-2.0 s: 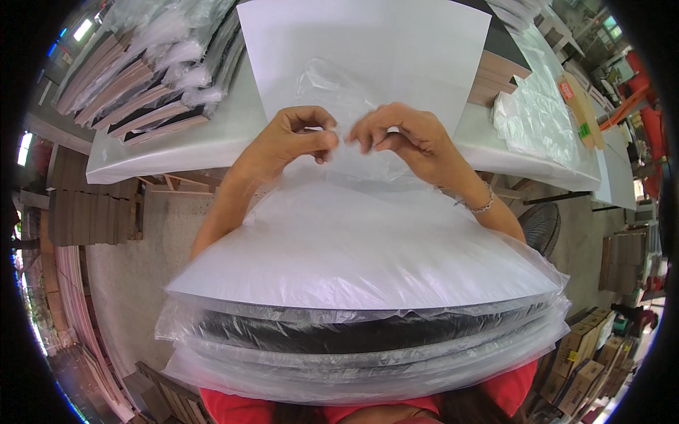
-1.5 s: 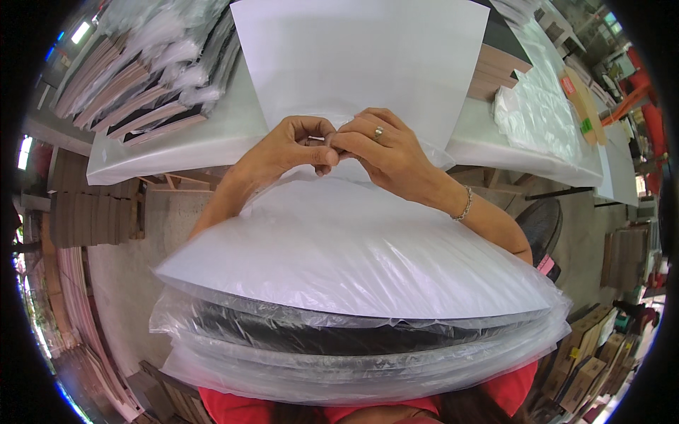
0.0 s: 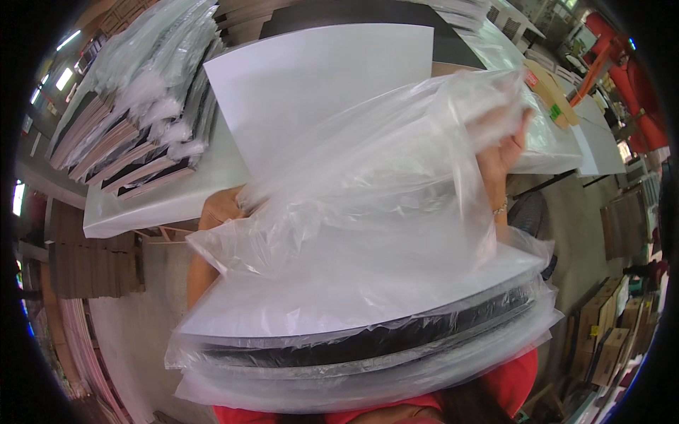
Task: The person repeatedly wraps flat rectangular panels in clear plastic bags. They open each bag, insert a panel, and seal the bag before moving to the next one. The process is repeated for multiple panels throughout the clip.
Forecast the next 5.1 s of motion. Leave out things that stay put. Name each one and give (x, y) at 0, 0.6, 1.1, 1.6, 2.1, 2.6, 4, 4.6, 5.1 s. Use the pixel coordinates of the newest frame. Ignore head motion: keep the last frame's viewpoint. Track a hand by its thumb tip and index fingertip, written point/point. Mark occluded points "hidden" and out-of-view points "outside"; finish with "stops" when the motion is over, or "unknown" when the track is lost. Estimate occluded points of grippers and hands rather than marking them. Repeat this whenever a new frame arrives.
white and black panel: (318, 95) (318, 95) (332, 123) (336, 147) (364, 259) (360, 281) stops
clear plastic bag: (371, 175) (362, 142) (327, 57) (331, 75) (364, 254) (361, 280) stops
clear plastic bag: hidden hidden hidden hidden hidden hidden (420, 180) (376, 176) (346, 171)
left hand: (207, 108)/(212, 100) (188, 187)/(219, 161) (194, 98)/(202, 56) (175, 122)/(186, 90) (252, 221)/(250, 197) (263, 211)/(261, 201) (384, 180)/(394, 144) (371, 147)/(381, 106) (335, 135)/(336, 131)
right hand: (412, 157)/(387, 140) (494, 91)/(458, 74) (451, 52)/(435, 19) (502, 89)/(487, 67) (444, 196)/(435, 186) (478, 131)/(484, 126) (405, 135)/(397, 122) (418, 117)/(412, 110) (383, 122)/(379, 73)

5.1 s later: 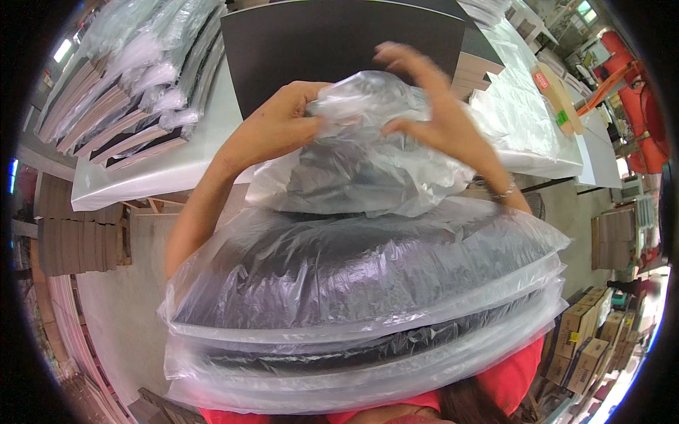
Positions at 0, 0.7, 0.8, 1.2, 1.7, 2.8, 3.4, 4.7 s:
clear plastic bag: (355, 154) (349, 135) (342, 135) (334, 124) (343, 152) (384, 146) (376, 204) (368, 187)
left hand: (348, 114)/(347, 110) (304, 132)/(302, 130) (321, 135)/(321, 137) (334, 146)/(334, 152) (332, 128)/(345, 150) (267, 141)/(272, 143) (363, 193)/(352, 183) (357, 182)/(350, 142)
right hand: (400, 105)/(403, 53) (386, 106)/(384, 74) (364, 132)/(362, 99) (348, 159)/(353, 143) (378, 158)/(382, 153) (573, 151)/(577, 145) (367, 181)/(360, 171) (377, 174)/(373, 164)

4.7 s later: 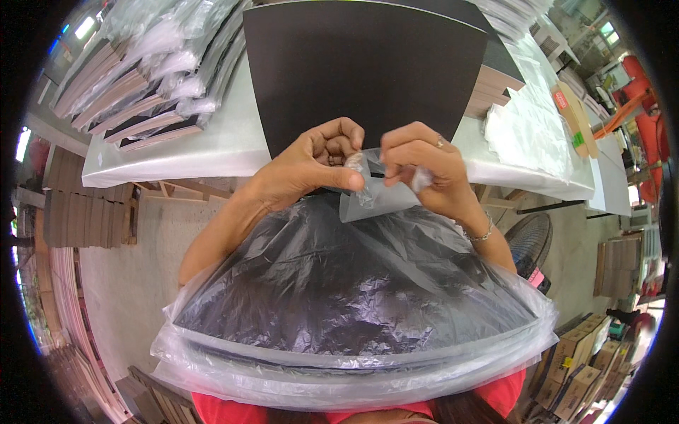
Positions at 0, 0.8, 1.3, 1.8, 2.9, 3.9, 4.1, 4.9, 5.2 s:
clear plastic bag: (377, 193) (385, 196) (385, 190) (384, 203) (381, 206) (384, 198) (371, 184) (393, 138) (369, 143)
left hand: (366, 188)/(362, 147) (366, 175)/(367, 150) (365, 182)/(368, 155) (368, 204)/(367, 161) (364, 207)/(370, 166) (364, 182)/(364, 155) (349, 152)/(346, 133) (341, 133)/(343, 138) (360, 141)/(360, 140)
right hand: (387, 181)/(383, 171) (386, 179)/(383, 174) (399, 162)/(405, 153) (386, 191)/(380, 179) (393, 195)/(374, 188) (376, 201)/(382, 161) (364, 202)/(378, 148) (431, 110)/(441, 83) (384, 143)/(375, 112)

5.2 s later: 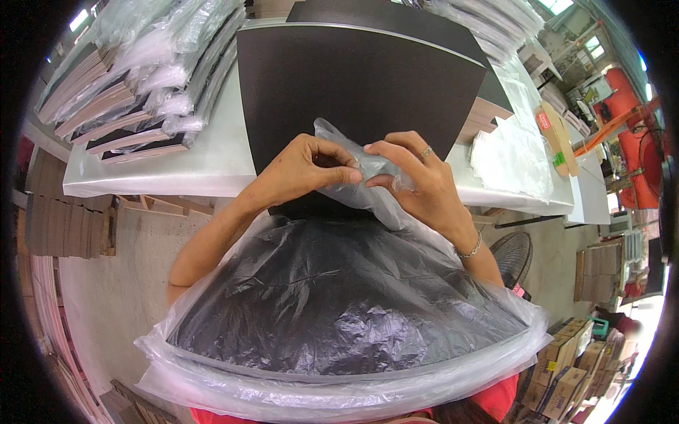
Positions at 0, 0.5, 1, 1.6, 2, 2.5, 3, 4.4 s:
white and black panel: (352, 101) (352, 101) (352, 101) (352, 101) (352, 101) (352, 101) (352, 101) (339, 127)
clear plastic bag: (366, 180) (362, 195) (384, 182) (382, 175) (297, 184) (335, 153) (328, 148) (368, 86)
clear plastic bag: hidden hidden hidden hidden hidden (370, 244) (390, 262) (385, 177)
left hand: (357, 179)/(355, 175) (364, 193)/(358, 185) (289, 160)/(282, 157) (296, 94)/(316, 114) (198, 104)/(232, 100) (212, 103)/(241, 97) (180, 107)/(199, 87) (209, 88)/(240, 32)
right hand: (380, 180)/(375, 151) (380, 186)/(367, 170) (445, 163)/(439, 159) (485, 204)/(452, 184) (434, 203)/(409, 208) (510, 176)/(471, 167) (440, 187)/(404, 192) (481, 117)/(484, 75)

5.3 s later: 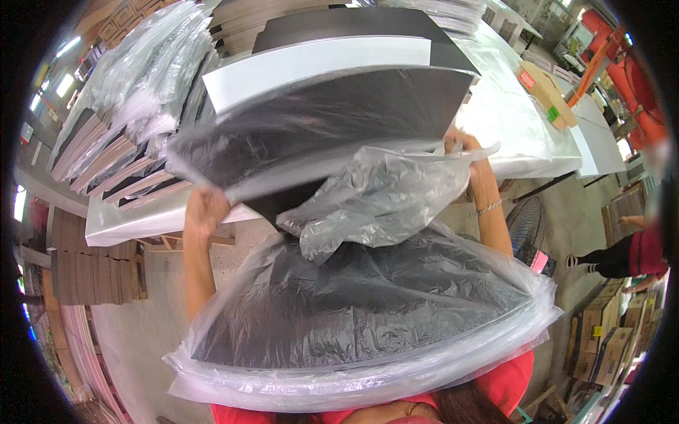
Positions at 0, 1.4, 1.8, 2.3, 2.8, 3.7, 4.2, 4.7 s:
white and black panel: (324, 143) (352, 289) stops
clear plastic bag: (318, 132) (352, 289) stops
clear plastic bag: (377, 199) (371, 155) (353, 169) (352, 163) (354, 191) (335, 203) (355, 187) (336, 188)
left hand: (212, 185)/(217, 187) (313, 142)/(305, 124) (310, 132)/(322, 147) (300, 146)/(298, 152) (340, 171)/(339, 179) (330, 170)/(329, 171) (294, 140)/(311, 150) (213, 109)/(242, 95)
right hand: (439, 135)/(434, 131) (402, 138)/(394, 80) (395, 147)/(378, 95) (399, 150)/(383, 106) (369, 170)/(353, 132) (387, 182)/(390, 171) (425, 178)/(408, 178) (458, 127)/(423, 126)

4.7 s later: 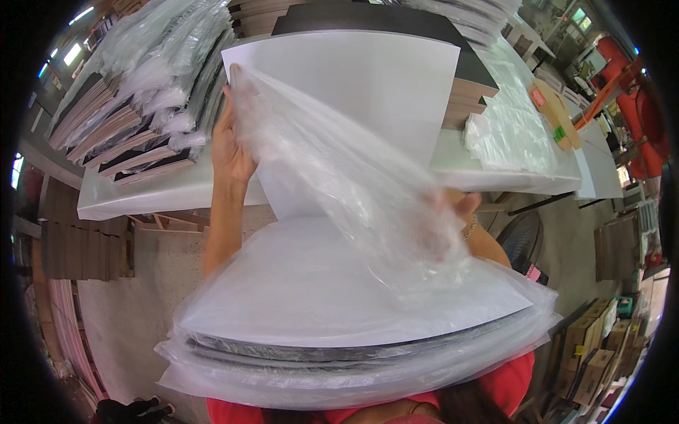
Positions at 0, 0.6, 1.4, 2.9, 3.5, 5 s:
white and black panel: (345, 106) (345, 106) (339, 131) (355, 297) stops
clear plastic bag: (350, 185) (294, 137) (336, 59) (355, 298) stops
clear plastic bag: hidden hidden hidden (498, 135) (498, 135) (361, 165)
left hand: (224, 92)/(256, 80) (196, 125)/(228, 104) (208, 84)/(210, 55) (275, 222)/(271, 216) (212, 170)/(212, 164) (297, 134)/(301, 149)
right hand: (469, 135)/(435, 130) (476, 132)/(440, 120) (470, 76)/(471, 44) (454, 192)/(456, 188) (520, 120)/(521, 121) (405, 124)/(409, 91)

